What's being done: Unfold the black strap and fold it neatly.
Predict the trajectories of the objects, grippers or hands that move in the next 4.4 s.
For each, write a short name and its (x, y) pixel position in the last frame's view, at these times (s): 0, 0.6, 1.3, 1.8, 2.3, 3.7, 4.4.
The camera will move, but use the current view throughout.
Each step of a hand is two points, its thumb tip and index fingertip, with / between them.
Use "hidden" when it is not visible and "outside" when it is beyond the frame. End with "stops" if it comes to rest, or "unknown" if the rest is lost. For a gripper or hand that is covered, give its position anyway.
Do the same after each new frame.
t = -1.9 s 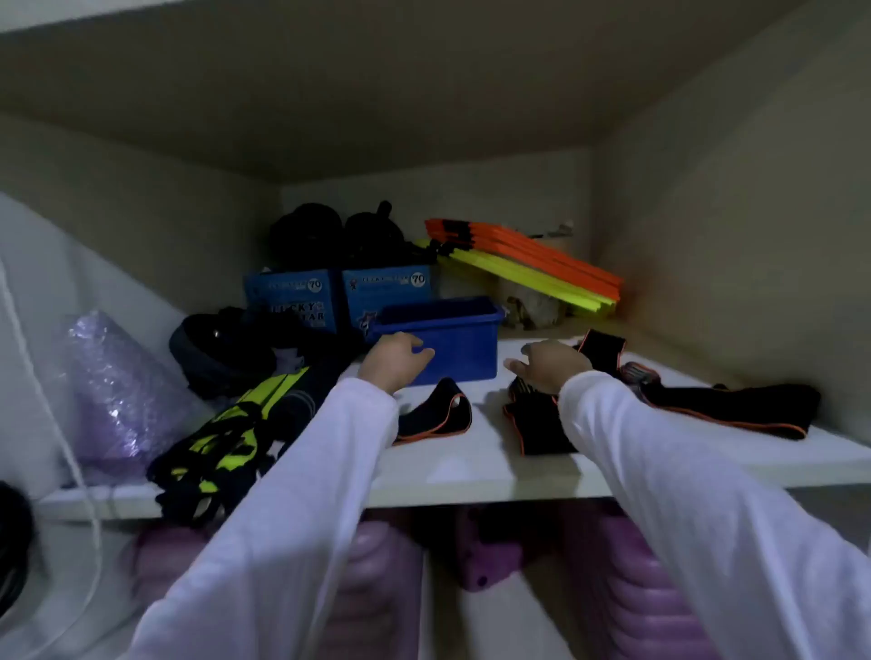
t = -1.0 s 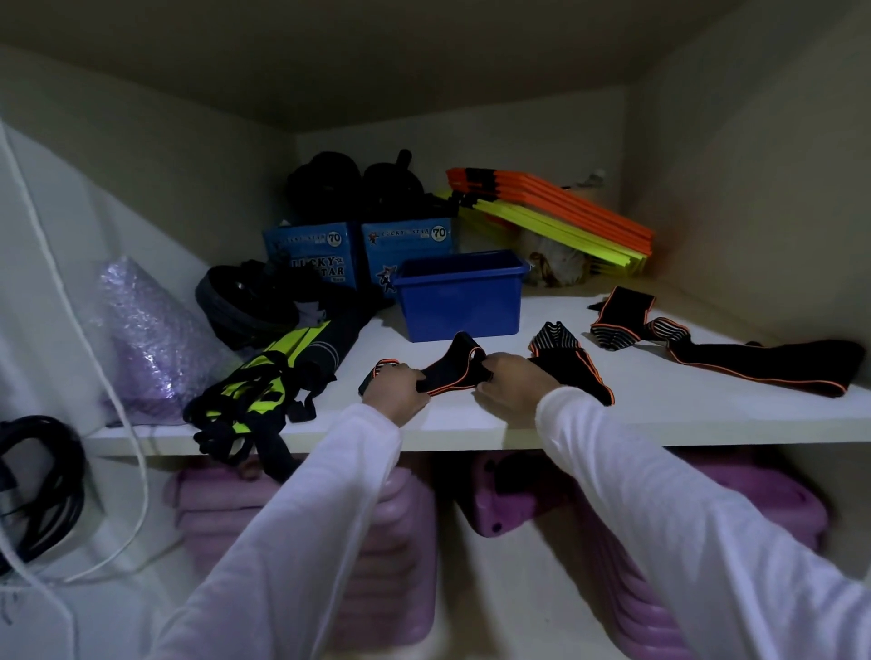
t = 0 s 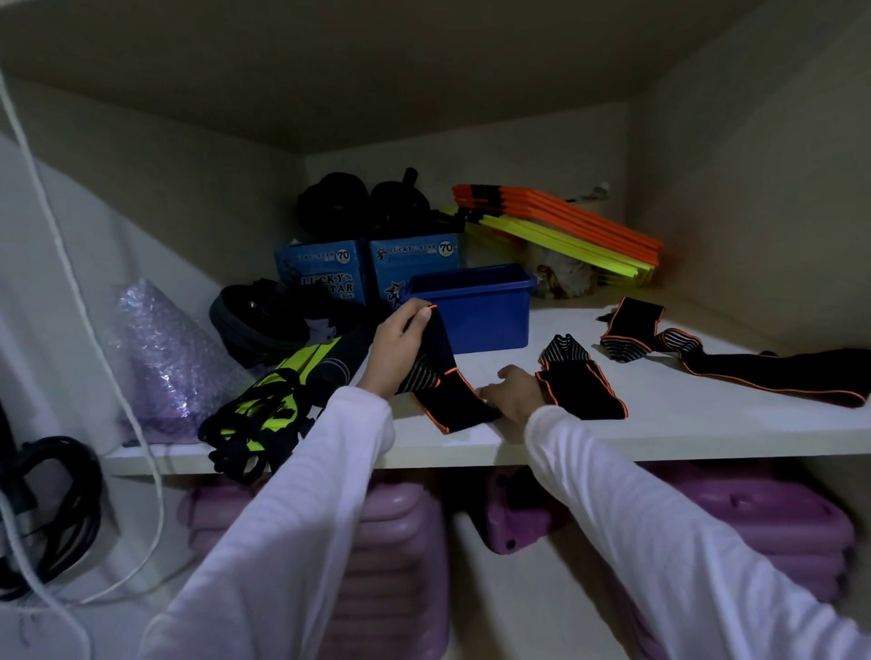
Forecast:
black strap with orange edging: (442, 381) (428, 392) (483, 397) (487, 404) (485, 393) (489, 380) (492, 378)
black strap with orange edging: (578, 381) (578, 381) (578, 381) (578, 381) (578, 381) (623, 339) (672, 354)
left hand: (425, 308)/(436, 313) (412, 331)/(416, 331) (403, 368)/(394, 366) (454, 400)/(453, 400) (457, 395)/(451, 388) (461, 378)/(459, 375) (612, 383)/(618, 383)
right hand: (476, 393)/(492, 391) (466, 413)/(483, 400) (606, 383)/(604, 375) (588, 384)/(597, 374) (568, 383)/(580, 386) (597, 346)/(604, 336) (678, 379)/(692, 370)

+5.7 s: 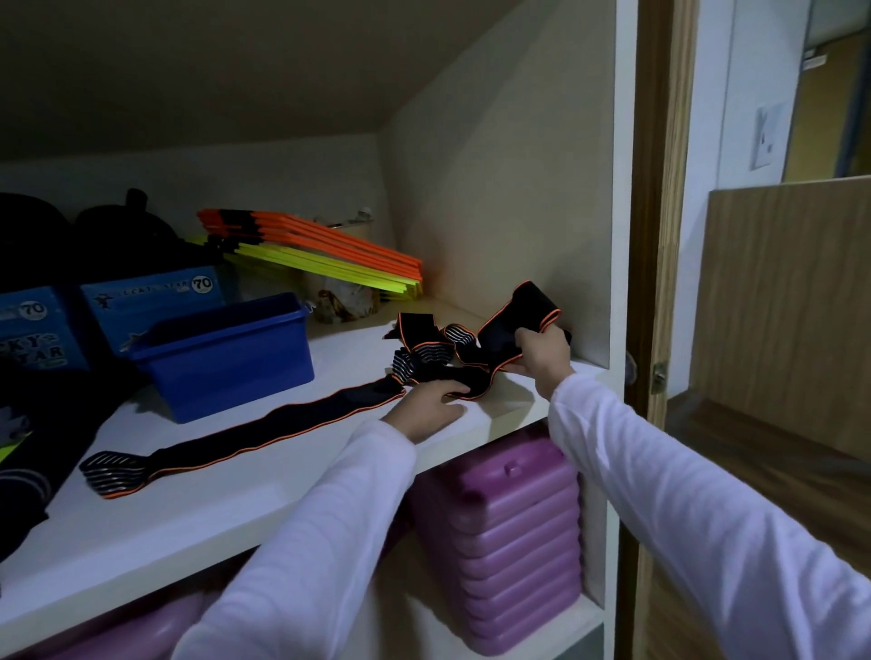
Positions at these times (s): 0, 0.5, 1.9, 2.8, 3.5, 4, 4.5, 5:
black strap with orange edging: (487, 357) (525, 378) (252, 481) (258, 474) (254, 399) (259, 416) (263, 426) (265, 423)
left hand: (460, 408)/(465, 390) (487, 406)/(497, 398) (136, 516)/(46, 514) (111, 521)/(96, 507) (107, 429)/(99, 414) (121, 441)/(103, 428) (140, 451)/(108, 433) (143, 443)/(145, 421)
right hand: (515, 338)/(513, 331) (551, 330)/(552, 326) (372, 423)/(382, 404) (373, 418)/(385, 402) (373, 352)/(385, 353) (368, 366)/(374, 375) (372, 371)/(381, 376) (355, 385)/(380, 383)

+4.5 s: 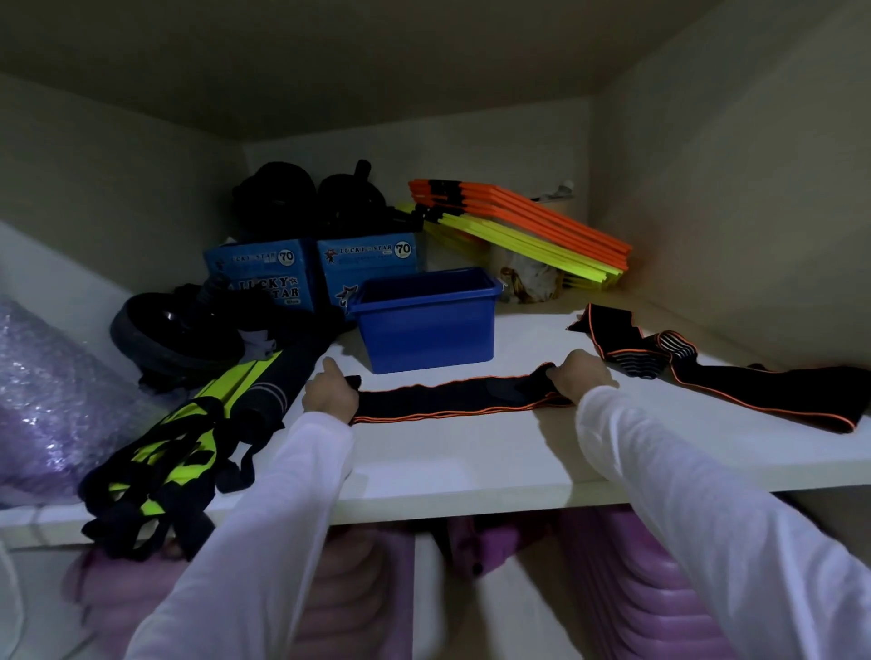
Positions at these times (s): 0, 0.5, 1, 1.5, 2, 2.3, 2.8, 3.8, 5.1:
black strap with orange edging: (449, 397) (453, 395) (469, 380) (463, 393) stops
left hand: (349, 392)/(328, 370) (352, 386)/(354, 366) (345, 369)/(351, 353) (333, 376)/(342, 355) (347, 388)/(341, 367) (367, 357)/(370, 359) (458, 405)/(460, 388) (441, 409)/(426, 391) (426, 402)/(408, 394)
right hand: (563, 366)/(570, 373) (542, 377)/(573, 382) (585, 356)/(598, 366) (581, 371)/(597, 387) (591, 372)/(596, 380) (578, 374)/(595, 386) (584, 365)/(588, 372) (581, 364)/(588, 378) (582, 371)/(585, 380)

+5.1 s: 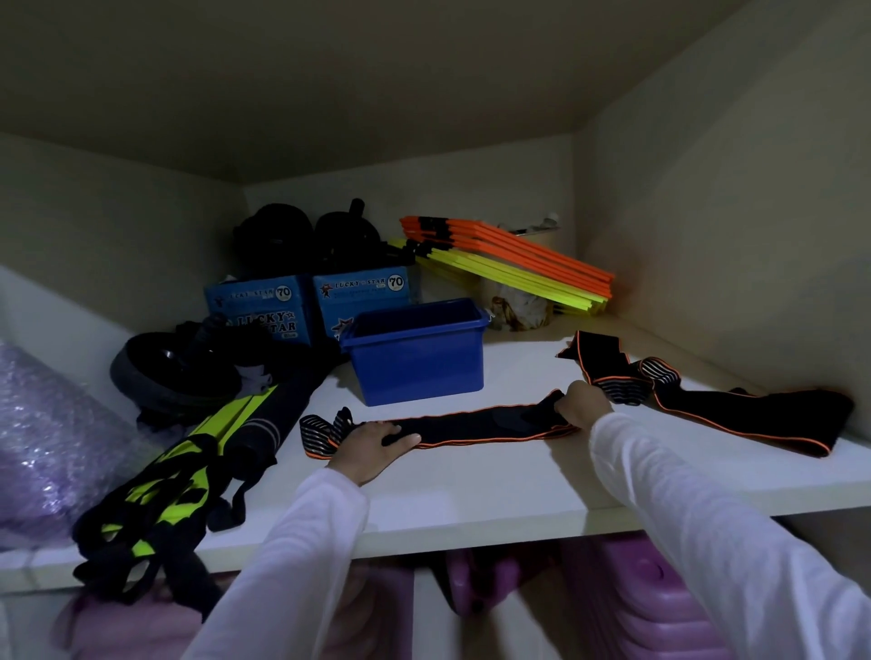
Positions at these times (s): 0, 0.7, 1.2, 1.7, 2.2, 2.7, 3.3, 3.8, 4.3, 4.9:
black strap with orange edging: (446, 430) (553, 439) (637, 454) (580, 445) (548, 427) (548, 420) stops
black strap with orange edging: (449, 426) (556, 432) (636, 447) (581, 440) (547, 421) (546, 415) stops
left hand: (416, 434)/(399, 426) (523, 439)/(507, 439) (595, 427)/(584, 424) (564, 422)/(573, 422) (573, 462)/(581, 447) (571, 488)/(569, 435) (539, 445)/(535, 444) (533, 426)/(516, 448) (531, 433)/(511, 449) (535, 435)/(517, 438)
right hand: (568, 399)/(572, 408) (679, 429)/(701, 421) (757, 481)/(755, 480) (627, 469)/(641, 470) (593, 454)/(600, 460) (580, 445)/(599, 466) (578, 458)/(571, 449) (573, 436)/(600, 462) (572, 439)/(600, 460) (572, 439)/(586, 437)

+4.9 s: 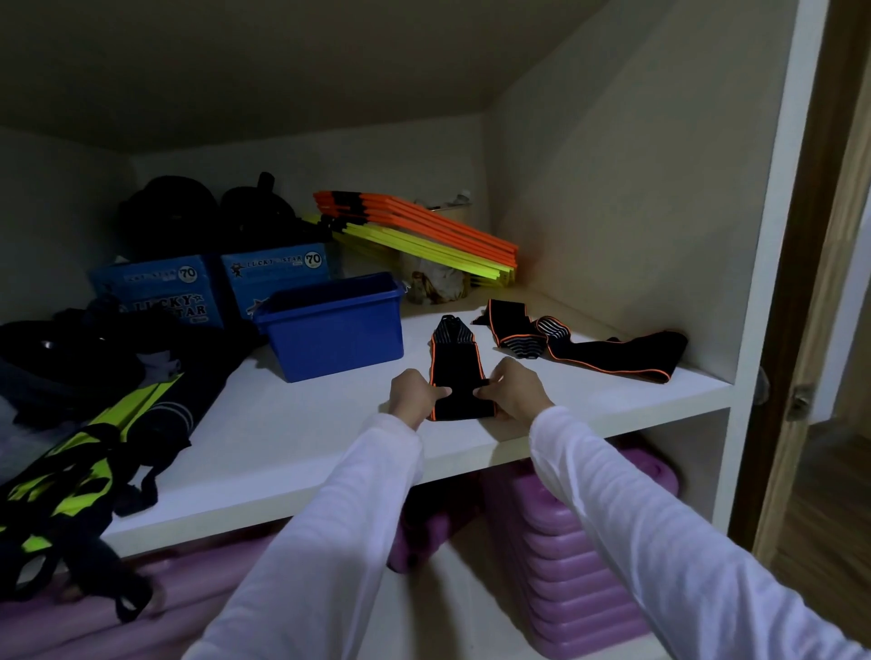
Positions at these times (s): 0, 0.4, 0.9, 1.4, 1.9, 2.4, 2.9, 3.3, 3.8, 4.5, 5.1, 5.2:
black strap with orange edging: (459, 373) (453, 370) (454, 372) (454, 379) (456, 385) (454, 388) (452, 389) (453, 388) (450, 389) (449, 385) (450, 394) (450, 394)
black strap with orange edging: (459, 370) (453, 367) (454, 369) (454, 376) (456, 382) (454, 385) (452, 386) (453, 385) (450, 386) (449, 382) (450, 393) (450, 393)
left hand: (447, 390)/(430, 394) (440, 391)/(455, 382) (451, 419)/(455, 380) (443, 401)/(446, 403) (441, 392)/(429, 399) (437, 393)/(433, 402) (437, 401)/(432, 406) (436, 397)/(433, 392) (431, 398)/(443, 393) (442, 421)/(453, 400) (438, 411)/(444, 408) (437, 406)/(437, 407)
right hand: (478, 391)/(490, 387) (483, 387)/(468, 386) (466, 421)/(469, 390) (467, 394)/(473, 391) (466, 386)/(479, 398) (466, 386)/(498, 404) (464, 387)/(501, 404) (465, 387)/(485, 380) (474, 388)/(466, 389) (463, 410)/(465, 395) (463, 395)/(477, 403) (463, 392)/(480, 404)

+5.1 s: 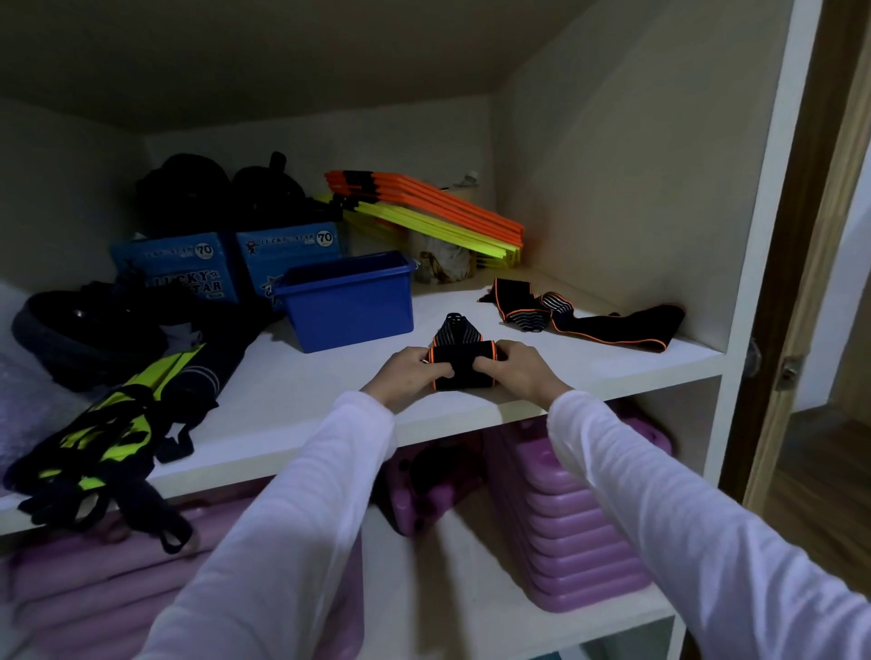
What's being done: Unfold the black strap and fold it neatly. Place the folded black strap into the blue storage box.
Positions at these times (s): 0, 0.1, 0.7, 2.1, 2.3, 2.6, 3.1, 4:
black strap with orange edging: (461, 359) (461, 359) (461, 365) (461, 361) (460, 360) (462, 359) (458, 363) (434, 335)
black strap with orange edging: (461, 358) (461, 358) (461, 363) (461, 360) (460, 358) (462, 359) (458, 363) (434, 335)
left hand: (450, 375)/(455, 372) (449, 370)/(449, 371) (447, 361)/(432, 376) (460, 377)/(459, 360) (454, 389)/(462, 361) (454, 381)/(459, 369) (451, 350)/(446, 362) (429, 348)/(417, 329)
right hand: (473, 360)/(486, 368) (473, 357)/(489, 368) (471, 350)/(500, 375) (479, 349)/(477, 356) (463, 355)/(473, 357) (467, 385)/(472, 357) (462, 361)/(467, 355) (443, 326)/(440, 331)

